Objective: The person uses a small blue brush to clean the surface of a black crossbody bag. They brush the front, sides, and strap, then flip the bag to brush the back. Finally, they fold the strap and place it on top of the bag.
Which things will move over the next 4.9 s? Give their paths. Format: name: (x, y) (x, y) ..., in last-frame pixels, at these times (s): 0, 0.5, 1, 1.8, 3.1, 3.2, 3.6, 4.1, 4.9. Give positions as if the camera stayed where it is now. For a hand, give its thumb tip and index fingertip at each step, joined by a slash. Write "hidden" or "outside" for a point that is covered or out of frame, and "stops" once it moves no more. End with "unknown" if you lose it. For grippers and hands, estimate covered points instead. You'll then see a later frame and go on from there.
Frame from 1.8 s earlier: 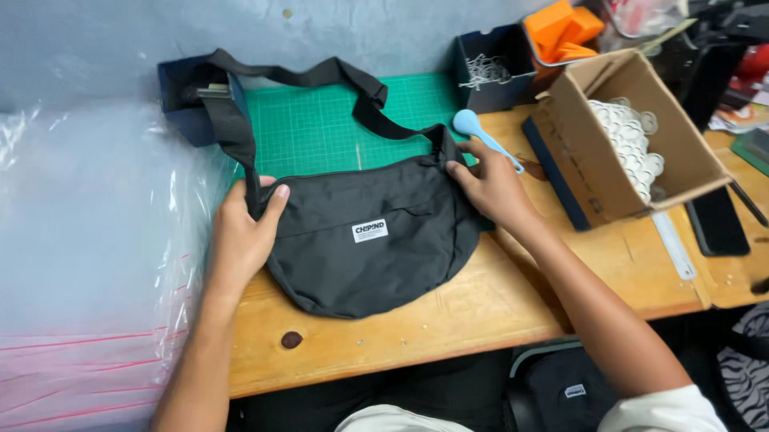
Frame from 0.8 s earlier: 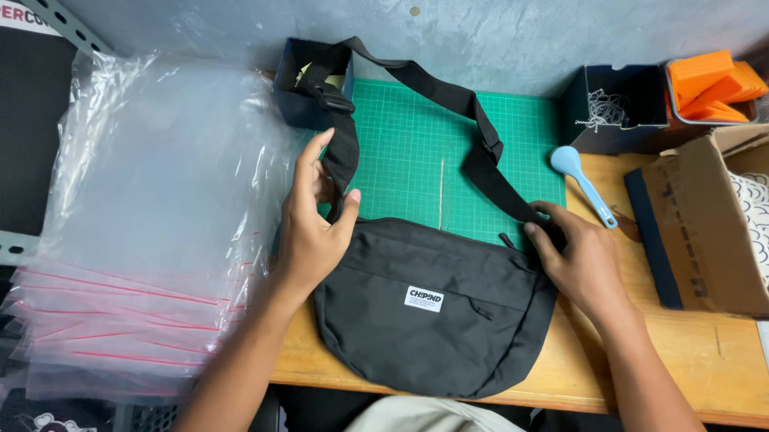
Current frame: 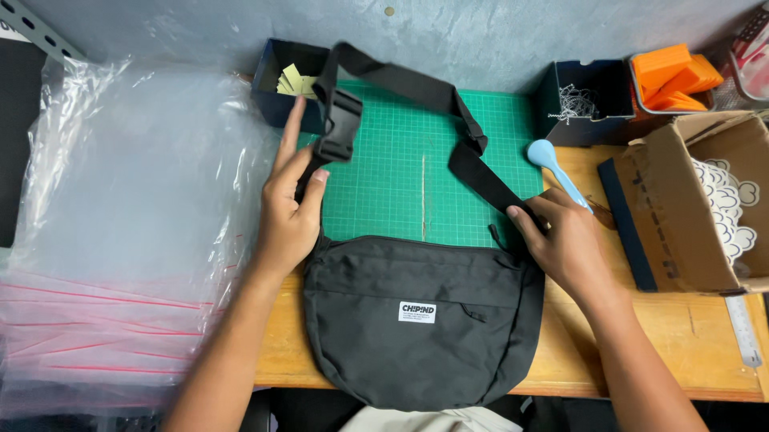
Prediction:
black crossbody bag: (421, 318) (420, 319) (419, 314) (428, 278) (427, 250) (428, 249) (427, 252) (431, 251) (436, 247)
small blue brush: (555, 169) (555, 169) (548, 170) (507, 210) (422, 188) (432, 182) (374, 211) (375, 190) (364, 189)
left hand: (317, 166)/(342, 145) (356, 208)/(351, 171) (303, 177)/(301, 182) (347, 199)/(336, 210) (332, 196)/(335, 202) (337, 206)/(327, 191) (325, 204)/(328, 210) (324, 205)/(336, 184) (329, 200)/(338, 159)
right hand: (512, 210)/(524, 217) (484, 187)/(489, 173) (551, 177)/(554, 162) (506, 224)/(523, 221) (429, 187)/(427, 192) (441, 180)/(434, 183) (375, 213)/(372, 214) (383, 193)/(379, 187) (368, 191)/(368, 193)

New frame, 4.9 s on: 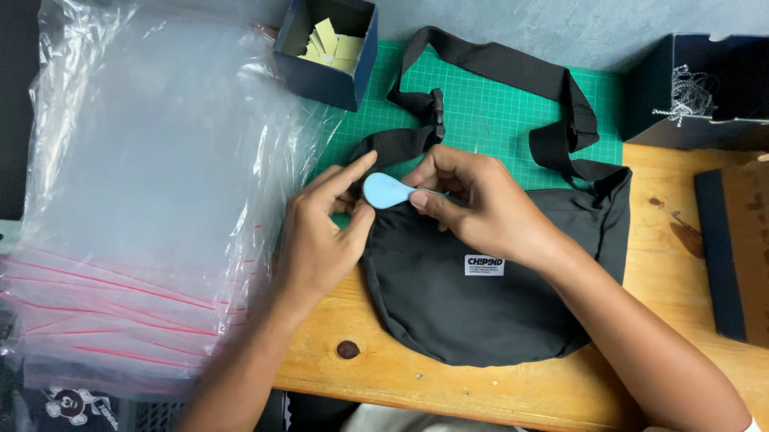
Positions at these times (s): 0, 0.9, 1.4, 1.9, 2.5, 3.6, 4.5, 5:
small blue brush: (406, 193) (432, 147) (458, 126) (455, 152) (445, 178) (444, 196) (607, 222) (620, 225)
left hand: (363, 200)/(377, 151) (377, 194)/(376, 141) (380, 194)/(368, 136) (379, 189)/(391, 152) (376, 188)/(377, 144) (374, 193)/(386, 177) (463, 257)/(453, 235) (463, 258)/(455, 233)
right hand: (411, 194)/(410, 197) (437, 152)/(432, 142) (467, 129)/(463, 122) (466, 147)/(454, 149) (447, 175)/(444, 179) (444, 196)/(446, 200) (625, 230)/(615, 220) (632, 233)/(627, 229)

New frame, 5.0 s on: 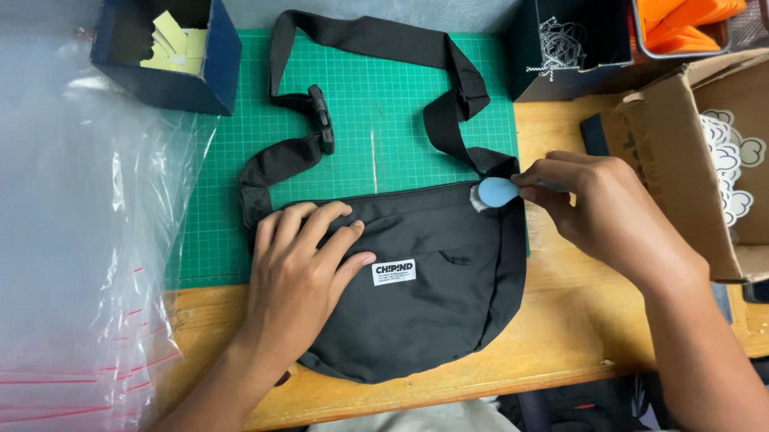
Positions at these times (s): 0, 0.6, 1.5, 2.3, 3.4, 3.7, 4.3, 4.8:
small blue brush: (517, 188) (574, 142) (447, 224) (466, 197) (450, 237) (559, 167) (483, 212) (438, 220)
left hand: (374, 253)/(360, 230) (376, 254)/(363, 221) (376, 259)/(361, 222) (375, 257)/(360, 220) (375, 262)/(364, 221) (375, 261)/(364, 222) (376, 256)/(363, 217) (274, 220)/(224, 198)
right hand: (528, 194)/(523, 191) (589, 146)/(584, 142) (451, 228)/(452, 228) (482, 204)/(481, 211) (455, 249)/(449, 239) (567, 175)/(568, 178) (487, 216)/(485, 214) (442, 224)/(437, 219)

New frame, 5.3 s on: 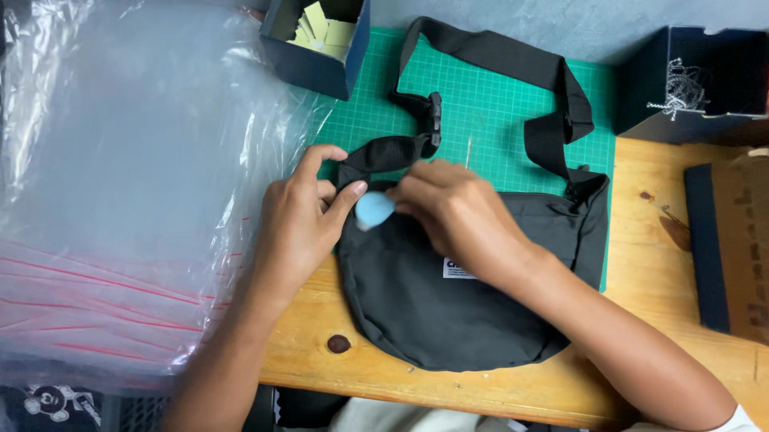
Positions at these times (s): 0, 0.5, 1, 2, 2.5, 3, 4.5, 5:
black crossbody bag: (463, 274) (465, 260) (467, 252) (466, 244) (463, 237) (474, 230) (462, 231) (467, 233)
small blue brush: (393, 204) (429, 168) (408, 182) (436, 196) (533, 187) (608, 157) (394, 263) (406, 225)
left hand: (361, 184)/(345, 162) (350, 171)/(344, 151) (350, 166)/(351, 139) (358, 174)/(358, 161) (347, 167)/(343, 162) (355, 169)/(350, 162) (352, 171)/(344, 165) (365, 186)/(344, 163)
right hand: (399, 201)/(398, 209) (441, 170)/(430, 162) (417, 186)/(415, 181) (438, 199)/(436, 200) (540, 193)/(540, 192) (612, 167)/(617, 157) (392, 262)/(392, 262) (407, 225)/(414, 225)

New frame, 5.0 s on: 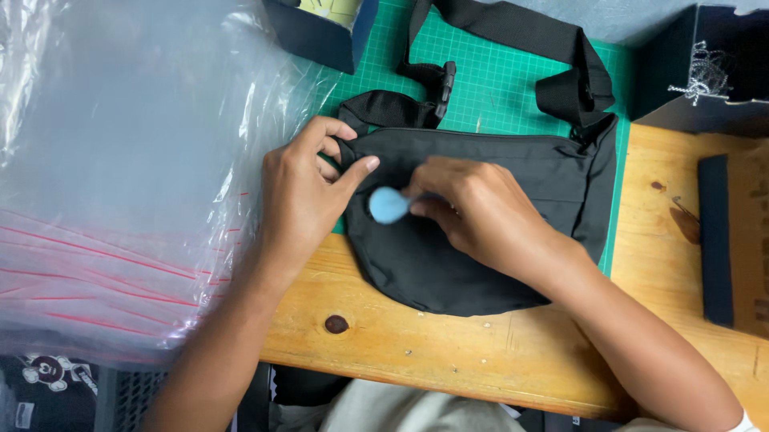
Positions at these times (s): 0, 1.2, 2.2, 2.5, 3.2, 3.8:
small blue brush: (408, 205) (452, 279) (482, 263) (474, 212) (500, 272) (469, 198)
left hand: (368, 164)/(347, 139) (361, 152)/(338, 142) (359, 151)/(339, 139) (420, 210)/(410, 173) (425, 209)/(426, 211) (420, 217)/(442, 171)
right hand: (410, 205)/(417, 205) (460, 279)/(457, 284) (490, 268)/(482, 267) (481, 219)/(479, 215) (506, 279)/(501, 276) (480, 203)/(476, 200)

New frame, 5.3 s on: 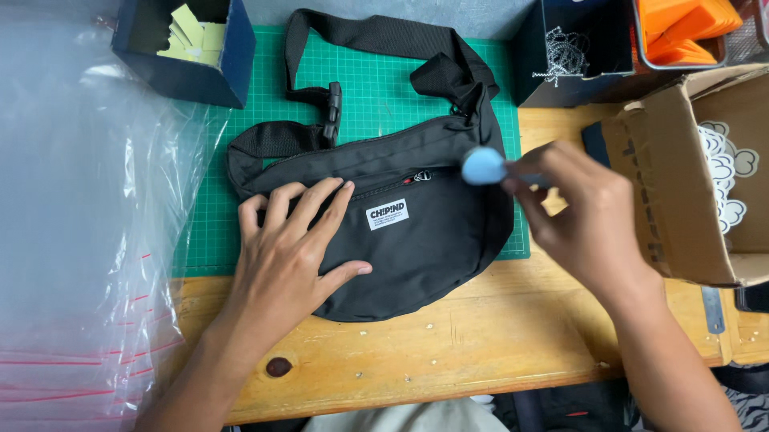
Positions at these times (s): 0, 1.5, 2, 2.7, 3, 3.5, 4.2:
small blue brush: (505, 170) (378, 232) (292, 234) (313, 209) (294, 212) (292, 298) (315, 202)
left hand: (370, 267)/(350, 188) (287, 205)/(296, 181) (244, 197)/(237, 217) (257, 223)/(245, 234) (238, 216)/(253, 230) (240, 218)/(256, 232) (248, 219)/(243, 234)
right hand: (510, 178)/(510, 179) (385, 240)/(380, 230) (298, 233)/(302, 241) (319, 210)/(317, 197) (299, 220)/(298, 207) (294, 303)/(297, 302) (321, 212)/(319, 197)

